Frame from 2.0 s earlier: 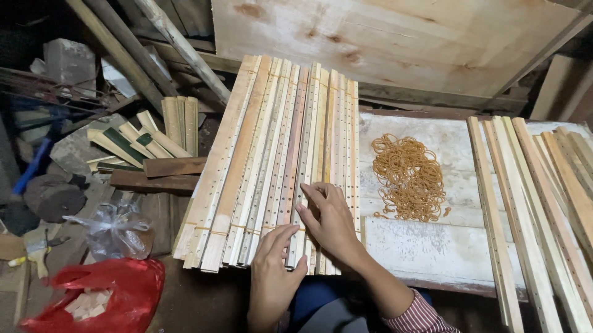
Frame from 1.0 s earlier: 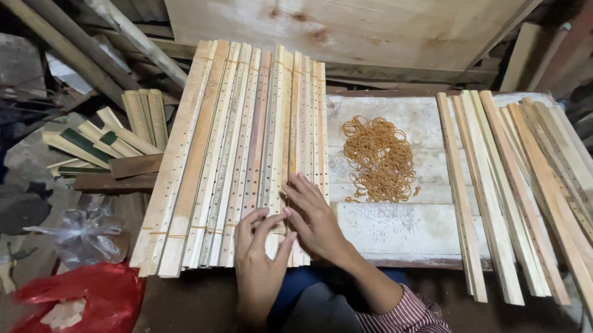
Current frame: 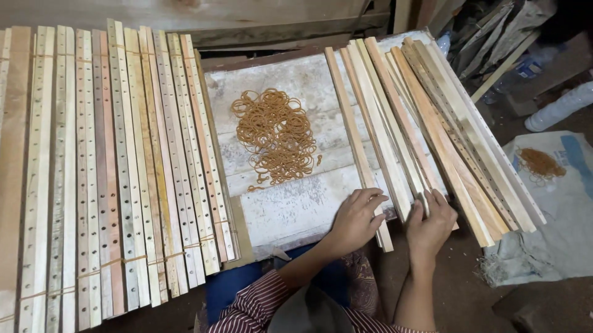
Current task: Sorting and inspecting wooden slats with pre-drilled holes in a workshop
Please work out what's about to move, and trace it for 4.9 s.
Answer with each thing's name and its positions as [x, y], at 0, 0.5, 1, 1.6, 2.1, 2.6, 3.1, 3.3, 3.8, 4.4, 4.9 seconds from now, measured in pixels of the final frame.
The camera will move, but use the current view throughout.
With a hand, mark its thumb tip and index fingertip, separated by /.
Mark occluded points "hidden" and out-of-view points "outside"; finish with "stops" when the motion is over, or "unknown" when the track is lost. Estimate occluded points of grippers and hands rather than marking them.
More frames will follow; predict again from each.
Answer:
orange-tan drilled wooden slat: [437, 141] [436, 140] [425, 114] [327, 162] [327, 166] [327, 166] [327, 166] [327, 166] [327, 166] [329, 170] [314, 165]
pinkish-tan drilled wooden slat: [448, 143] [448, 143] [448, 143] [448, 143] [448, 143] [442, 144] [428, 142] [355, 160] [331, 165] [331, 170] [315, 169]
left hand: [383, 217]/[386, 200] [434, 208]/[429, 182] [425, 184]/[417, 167] [333, 190]/[327, 185] [377, 203]/[375, 191] [379, 211]/[377, 200] [355, 200]/[356, 190] [342, 198]/[347, 186] [335, 205]/[331, 191] [325, 226]/[325, 210] [325, 242]/[309, 206]
right hand: [416, 203]/[426, 193] [445, 184]/[456, 171] [425, 194]/[441, 182] [329, 210]/[336, 197] [447, 185]/[458, 176] [458, 182]/[466, 176] [417, 205]/[407, 201] [345, 217]/[359, 192] [336, 209]/[343, 191] [332, 202]/[346, 188] [312, 201]/[311, 191]

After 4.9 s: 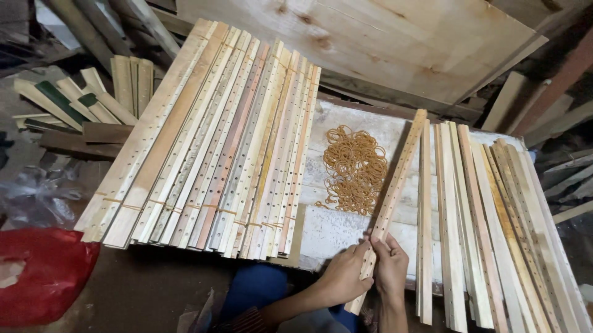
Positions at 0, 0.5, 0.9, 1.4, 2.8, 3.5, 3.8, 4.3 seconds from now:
orange-tan drilled wooden slat: [385, 208] [399, 215] [274, 188] [213, 189] [198, 193] [203, 198] [211, 197] [210, 204]
pinkish-tan drilled wooden slat: [391, 210] [392, 211] [264, 183] [207, 180] [205, 181] [208, 186] [215, 185] [213, 197]
left hand: [371, 280]/[368, 241] [285, 229]/[311, 202] [171, 188]/[180, 167] [288, 201]/[296, 185] [343, 225]/[337, 206] [348, 227]/[343, 207] [352, 229]/[352, 204] [346, 240]/[347, 224]
right hand: [371, 237]/[372, 229] [450, 210]/[453, 200] [397, 193]/[404, 188] [377, 200]/[373, 192] [383, 180]/[392, 177] [373, 232]/[367, 201] [356, 262]/[333, 283] [381, 237]/[370, 225]

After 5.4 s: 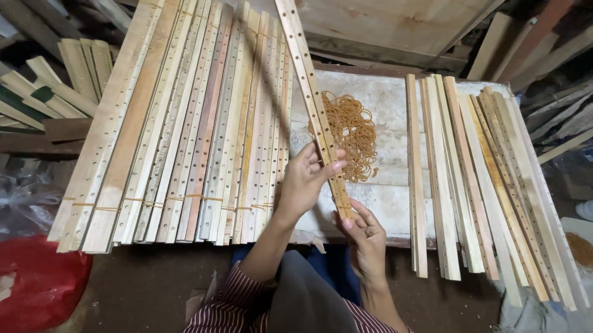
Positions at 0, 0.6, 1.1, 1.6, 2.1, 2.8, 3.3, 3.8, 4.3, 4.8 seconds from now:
orange-tan drilled wooden slat: [307, 97] [340, 106] [345, 115] [410, 126] [377, 180] [192, 174] [180, 178] [186, 178] [190, 181] [200, 185]
pinkish-tan drilled wooden slat: [315, 95] [348, 106] [353, 115] [416, 129] [376, 171] [192, 168] [180, 170] [186, 170] [190, 173] [200, 179]
left hand: [343, 164]/[337, 145] [349, 188]/[337, 160] [349, 197]/[349, 178] [351, 229]/[353, 203] [279, 195]/[302, 171] [192, 182]/[205, 137] [323, 192]/[321, 172] [325, 190]/[323, 171] [328, 196]/[326, 175] [334, 202]/[343, 183]
right hand: [344, 221]/[351, 200] [326, 228]/[318, 230] [333, 226]/[322, 217] [371, 183]/[365, 168] [437, 172]/[438, 156] [367, 168]/[367, 160] [383, 144]/[378, 144] [372, 137]/[378, 137] [387, 183]/[394, 179] [361, 233]/[327, 245]

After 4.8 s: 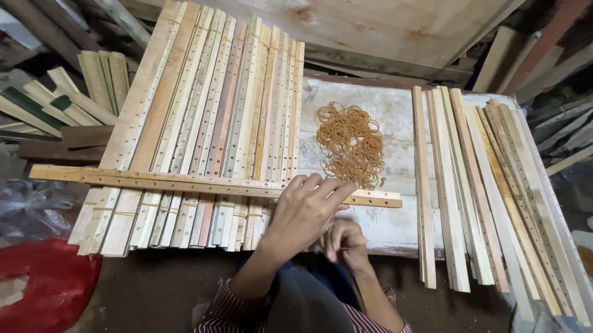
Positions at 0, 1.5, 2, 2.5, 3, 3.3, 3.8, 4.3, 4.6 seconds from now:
orange-tan drilled wooden slat: [213, 189] [363, 115] [358, 117] [252, 136] [230, 134] [223, 123] [225, 112] stops
pinkish-tan drilled wooden slat: [213, 182] [372, 115] [366, 119] [259, 135] [236, 133] [231, 123] [232, 114] stops
left hand: [343, 207]/[353, 188] [361, 210]/[360, 192] [351, 209]/[339, 183] [261, 197]/[255, 183] [223, 174]/[220, 161] [191, 171]/[197, 160] [209, 183]/[206, 170] [390, 234]/[393, 225] [445, 257]/[449, 243]
right hand: [369, 239]/[335, 250] [351, 219]/[350, 201] [337, 238]/[332, 228] [260, 282]/[244, 258] [210, 262]/[198, 234] [200, 247]/[189, 213] [202, 253]/[193, 213] [363, 240]/[362, 231] [467, 255]/[470, 251]

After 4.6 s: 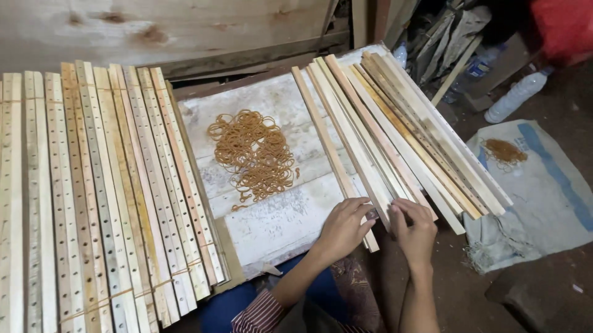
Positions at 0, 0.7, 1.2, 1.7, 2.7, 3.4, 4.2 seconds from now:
pale cream drilled wooden slat: [402, 148] [403, 147] [388, 114] [302, 168] stops
pale cream drilled wooden slat: hidden hidden [402, 143] [402, 143] [400, 137] [398, 139] [356, 132]
left hand: [373, 223]/[373, 208] [375, 221]/[376, 196] [375, 197]/[367, 177] [315, 200]/[311, 198] [289, 174]/[291, 169] [284, 168]/[281, 176] [276, 161]/[278, 163]
right hand: [394, 209]/[394, 205] [421, 187]/[428, 177] [406, 193]/[410, 182] [316, 219]/[320, 208] [418, 176]/[422, 170] [421, 176]/[431, 173] [360, 200]/[367, 184]

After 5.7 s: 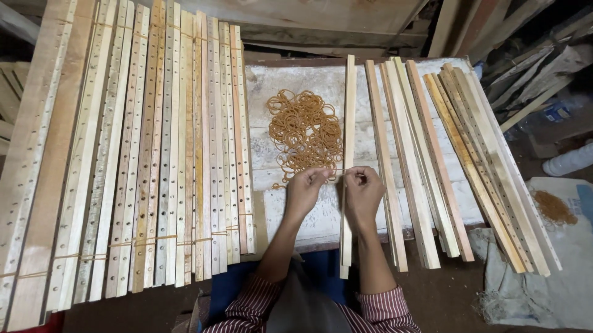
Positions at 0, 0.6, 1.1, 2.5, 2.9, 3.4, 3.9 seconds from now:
pale cream drilled wooden slat: [346, 168] [347, 169] [376, 134] [197, 199] [193, 199] [181, 205] [153, 220]
pale cream drilled wooden slat: [349, 159] [351, 160] [386, 134] [168, 203] [166, 202] [165, 206] [142, 218]
left hand: [328, 173]/[331, 169] [339, 190]/[337, 183] [339, 244]/[339, 206] [194, 217]/[184, 198] [221, 211]/[216, 193] [230, 212]/[225, 193] [289, 209]/[281, 191]
right hand: [349, 174]/[346, 171] [343, 189]/[356, 181] [352, 193]/[346, 183] [315, 169]/[327, 157] [325, 163]/[355, 154] [324, 170]/[347, 161] [330, 186]/[345, 173]

